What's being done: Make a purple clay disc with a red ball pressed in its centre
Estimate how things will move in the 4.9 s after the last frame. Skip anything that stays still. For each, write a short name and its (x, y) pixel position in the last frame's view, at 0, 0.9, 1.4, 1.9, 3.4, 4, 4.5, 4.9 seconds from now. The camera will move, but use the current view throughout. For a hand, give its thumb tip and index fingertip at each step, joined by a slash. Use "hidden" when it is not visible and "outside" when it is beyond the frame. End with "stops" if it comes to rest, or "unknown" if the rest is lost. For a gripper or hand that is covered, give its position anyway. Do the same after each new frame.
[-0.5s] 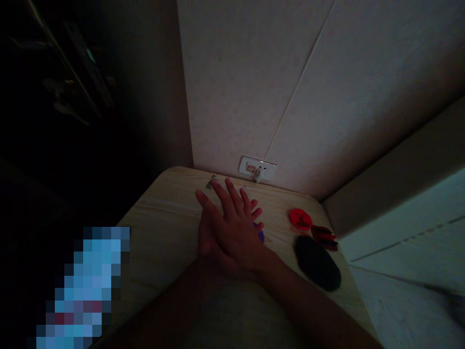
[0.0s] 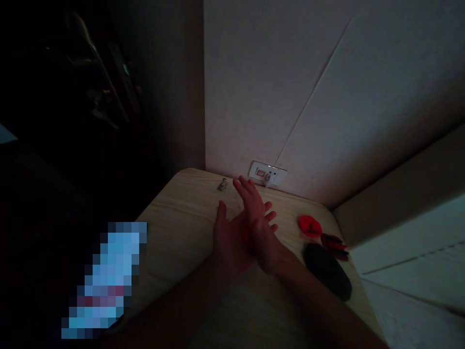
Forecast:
small red clay piece: (246, 234) hidden hidden hidden (284, 230) (284, 243) (289, 247) (287, 248)
right hand: (250, 223)/(236, 183) (206, 251)/(209, 201) (202, 254)/(203, 208) (256, 207)/(244, 184) (279, 242)/(283, 216) (267, 258)/(272, 225) (265, 256)/(272, 242) (267, 257)/(272, 240)

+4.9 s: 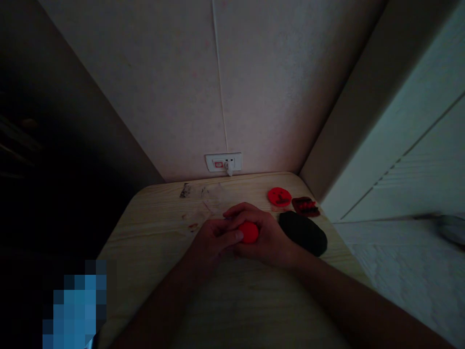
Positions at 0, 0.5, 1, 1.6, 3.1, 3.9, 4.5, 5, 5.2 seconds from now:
small red clay piece: (248, 233) (247, 231) (239, 223) (238, 226) (234, 221) stops
left hand: (247, 232)/(246, 230) (247, 232)/(247, 228) (240, 221)/(238, 218) (240, 223)/(239, 220) (233, 216)/(231, 214) (236, 218)/(234, 218) (235, 216)/(232, 217) stops
right hand: (229, 251)/(228, 232) (230, 247)/(225, 226) (235, 237)/(235, 213) (235, 239)/(232, 219) (236, 234)/(232, 208) (237, 235)/(230, 215) (237, 233)/(234, 215) (238, 230)/(233, 208) (238, 230)/(233, 210)

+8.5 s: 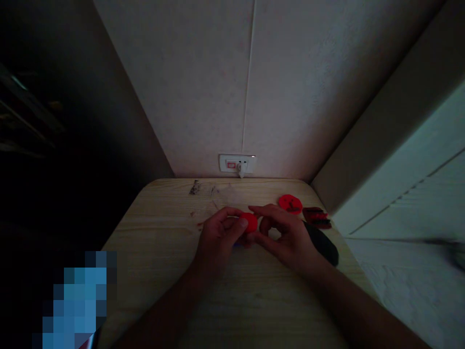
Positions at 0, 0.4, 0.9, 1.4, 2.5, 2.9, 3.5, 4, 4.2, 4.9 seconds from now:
left hand: (251, 218)/(245, 218) (251, 217)/(245, 217) (251, 218)/(245, 218) (252, 219)/(247, 218) (252, 219)/(245, 218) (253, 220)/(247, 221) (256, 226)/(250, 227) (253, 222)/(248, 224) (250, 220)/(244, 221) (250, 219)/(244, 220)
right hand: (250, 237)/(248, 213) (252, 233)/(247, 211) (250, 234)/(246, 213) (251, 234)/(247, 213) (256, 228)/(244, 215) (254, 233)/(247, 213) (253, 239)/(246, 231) (253, 237)/(244, 219) (249, 240)/(242, 215) (250, 236)/(244, 218)

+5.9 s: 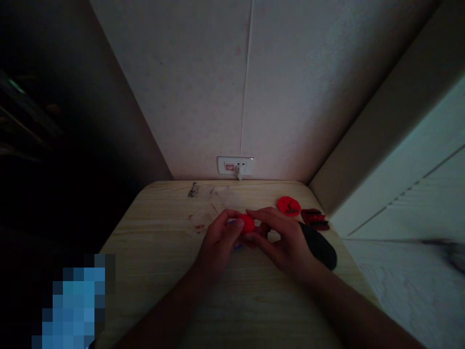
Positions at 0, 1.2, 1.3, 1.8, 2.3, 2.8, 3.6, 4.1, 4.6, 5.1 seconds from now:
right hand: (248, 238)/(244, 214) (250, 234)/(245, 215) (248, 237)/(245, 216) (247, 239)/(243, 219) (250, 234)/(245, 215) (250, 235)/(245, 215) (251, 233)/(245, 215) (250, 233)/(243, 215) (245, 245)/(240, 223) (244, 243)/(239, 222)

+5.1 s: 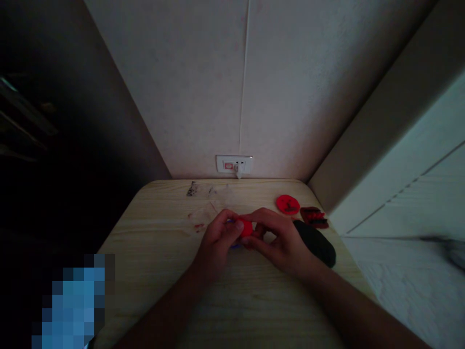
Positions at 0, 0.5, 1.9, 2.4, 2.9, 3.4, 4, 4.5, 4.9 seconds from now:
right hand: (243, 242)/(237, 221) (245, 238)/(239, 216) (247, 233)/(240, 216) (245, 235)/(239, 218) (245, 236)/(239, 215) (245, 235)/(241, 217) (248, 230)/(244, 214) (245, 235)/(242, 213) (246, 234)/(242, 212)

